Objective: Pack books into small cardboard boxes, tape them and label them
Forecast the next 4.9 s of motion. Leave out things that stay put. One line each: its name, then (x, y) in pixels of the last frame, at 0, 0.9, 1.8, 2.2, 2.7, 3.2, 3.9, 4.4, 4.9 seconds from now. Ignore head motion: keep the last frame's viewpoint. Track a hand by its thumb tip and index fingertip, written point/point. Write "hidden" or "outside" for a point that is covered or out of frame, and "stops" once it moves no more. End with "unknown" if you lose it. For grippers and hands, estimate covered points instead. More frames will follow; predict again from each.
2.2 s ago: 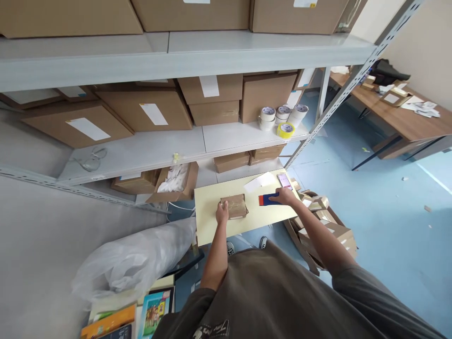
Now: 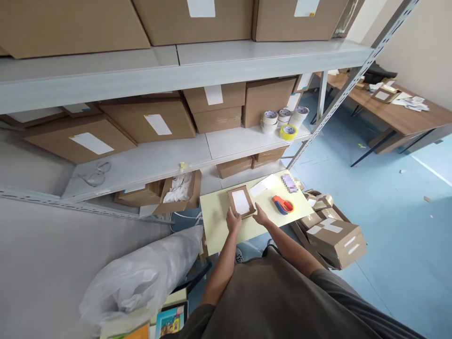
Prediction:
white shipping label: (258, 188) (259, 185) (273, 176) (286, 171) (268, 183) (225, 194) (242, 197) (260, 185) (262, 182)
left hand: (239, 213)/(230, 205) (259, 184)/(256, 182) (266, 180)/(265, 179) (277, 174)/(273, 173) (268, 187)/(263, 189) (232, 200)/(229, 199) (243, 199)/(232, 195) (256, 188)/(257, 190) (257, 184)/(256, 188)
right hand: (254, 215)/(253, 201) (269, 191)/(263, 183) (281, 173)/(283, 178) (299, 168)/(296, 172) (273, 176)/(277, 179) (244, 203)/(244, 204) (251, 199)/(250, 202) (265, 189)/(263, 193) (271, 182)/(272, 186)

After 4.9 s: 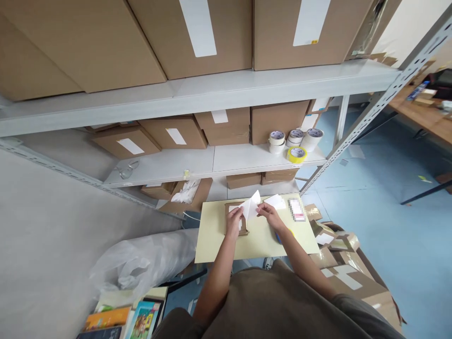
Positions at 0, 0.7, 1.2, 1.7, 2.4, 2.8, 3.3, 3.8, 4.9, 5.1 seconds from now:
small cardboard box: (237, 218) (237, 218) (237, 218) (237, 218) (237, 218) (237, 218) (235, 218) (226, 215) (337, 240) (339, 249)
white shipping label: (251, 205) (198, 215) (164, 221) (224, 211) (240, 220) (241, 221) (230, 221) (216, 216) (363, 249) hidden
right hand: (257, 209)/(259, 212) (200, 204)/(208, 204) (181, 206)/(187, 211) (224, 217)/(229, 223) (245, 227)/(247, 223) (245, 227)/(247, 224) (243, 223)/(244, 224) (223, 227)/(224, 223) (371, 274)/(375, 272) (395, 279)/(400, 276)

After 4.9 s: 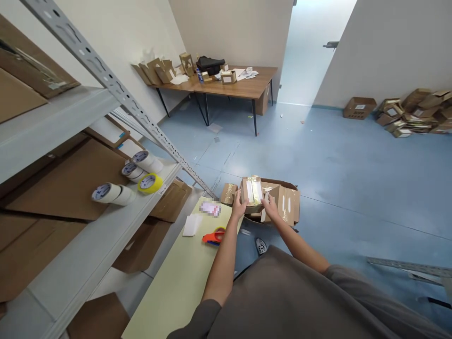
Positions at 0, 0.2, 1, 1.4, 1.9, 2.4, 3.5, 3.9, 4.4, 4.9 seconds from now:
orange and blue tape dispenser: (215, 237) (215, 237) (215, 237) (215, 237) (214, 243) (222, 235) (153, 283) (129, 321) (130, 334) (109, 314)
left hand: (248, 199)/(239, 190) (244, 191)/(237, 184) (188, 242)/(182, 237) (143, 321)/(141, 310) (183, 293)/(180, 286) (212, 291)/(207, 288) outside/(131, 333) outside outside outside
right hand: (262, 200)/(265, 195) (268, 190)/(270, 184) (207, 225)/(203, 216) (169, 278)/(164, 263) (209, 255)/(206, 243) (222, 248)/(221, 240) (166, 285)/(159, 286) (143, 325)/(132, 314) outside/(138, 334) (118, 322)/(117, 307)

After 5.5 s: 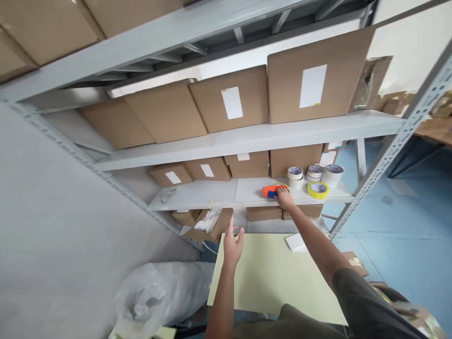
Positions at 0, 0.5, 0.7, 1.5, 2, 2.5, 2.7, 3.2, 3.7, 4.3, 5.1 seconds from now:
turquoise children's book: outside outside outside outside outside outside outside outside outside (208, 272) (255, 237)
left hand: (241, 227)/(233, 214) (231, 242)/(227, 232) (226, 254)/(223, 244) outside outside outside outside outside outside (205, 304)/(202, 293) (242, 246)/(242, 238)
right hand: (276, 196)/(275, 190) (265, 201)/(264, 191) (259, 215)/(255, 204) (168, 333)/(162, 321) outside outside outside outside outside/(143, 338) (215, 274)/(216, 261) (262, 248)/(263, 238)

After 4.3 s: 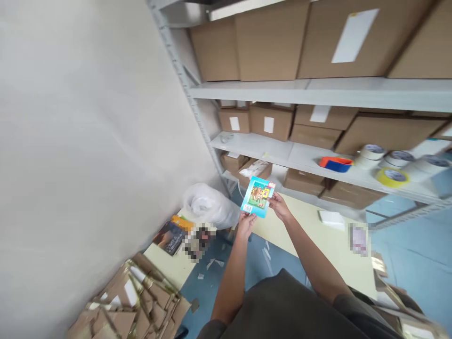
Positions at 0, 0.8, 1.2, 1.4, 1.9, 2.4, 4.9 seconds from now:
turquoise children's book: (258, 197) (305, 189) (303, 178) (303, 182) (306, 179) (306, 181) (260, 195)
left hand: (254, 214)/(249, 208) (293, 190)/(291, 186) (303, 192)/(303, 183) (296, 187)/(298, 180) (304, 187)/(302, 175) (299, 181)/(296, 170) (259, 197)/(260, 189)
right hand: (267, 198)/(266, 192) (316, 195)/(315, 190) (302, 188)/(301, 183) (309, 188)/(314, 183) (311, 188)/(310, 184) (320, 188)/(320, 182) (282, 193)/(286, 190)

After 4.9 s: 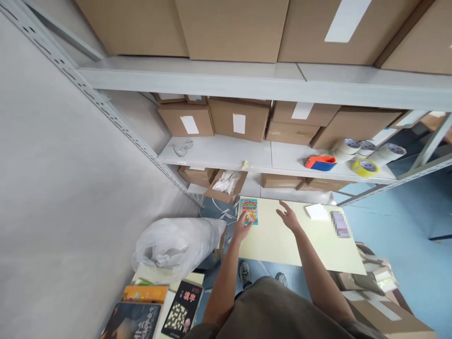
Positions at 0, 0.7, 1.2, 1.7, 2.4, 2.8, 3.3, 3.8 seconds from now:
orange and blue tape dispenser: (321, 163) (321, 163) (319, 161) (321, 186) (336, 243) (342, 244) (347, 250) (347, 250)
left hand: (253, 222)/(251, 211) (316, 192)/(311, 177) (300, 194)/(296, 180) (284, 203)/(282, 190) (303, 232)/(299, 217) (310, 235)/(305, 223) (269, 260)/(262, 247) (196, 303)/(188, 292)
right hand: (277, 210)/(278, 202) (328, 191)/(329, 179) (321, 167)/(316, 160) (323, 195)/(321, 188) (338, 249)/(335, 244) (340, 245)/(339, 238) (305, 233)/(301, 221) (237, 263)/(230, 250)

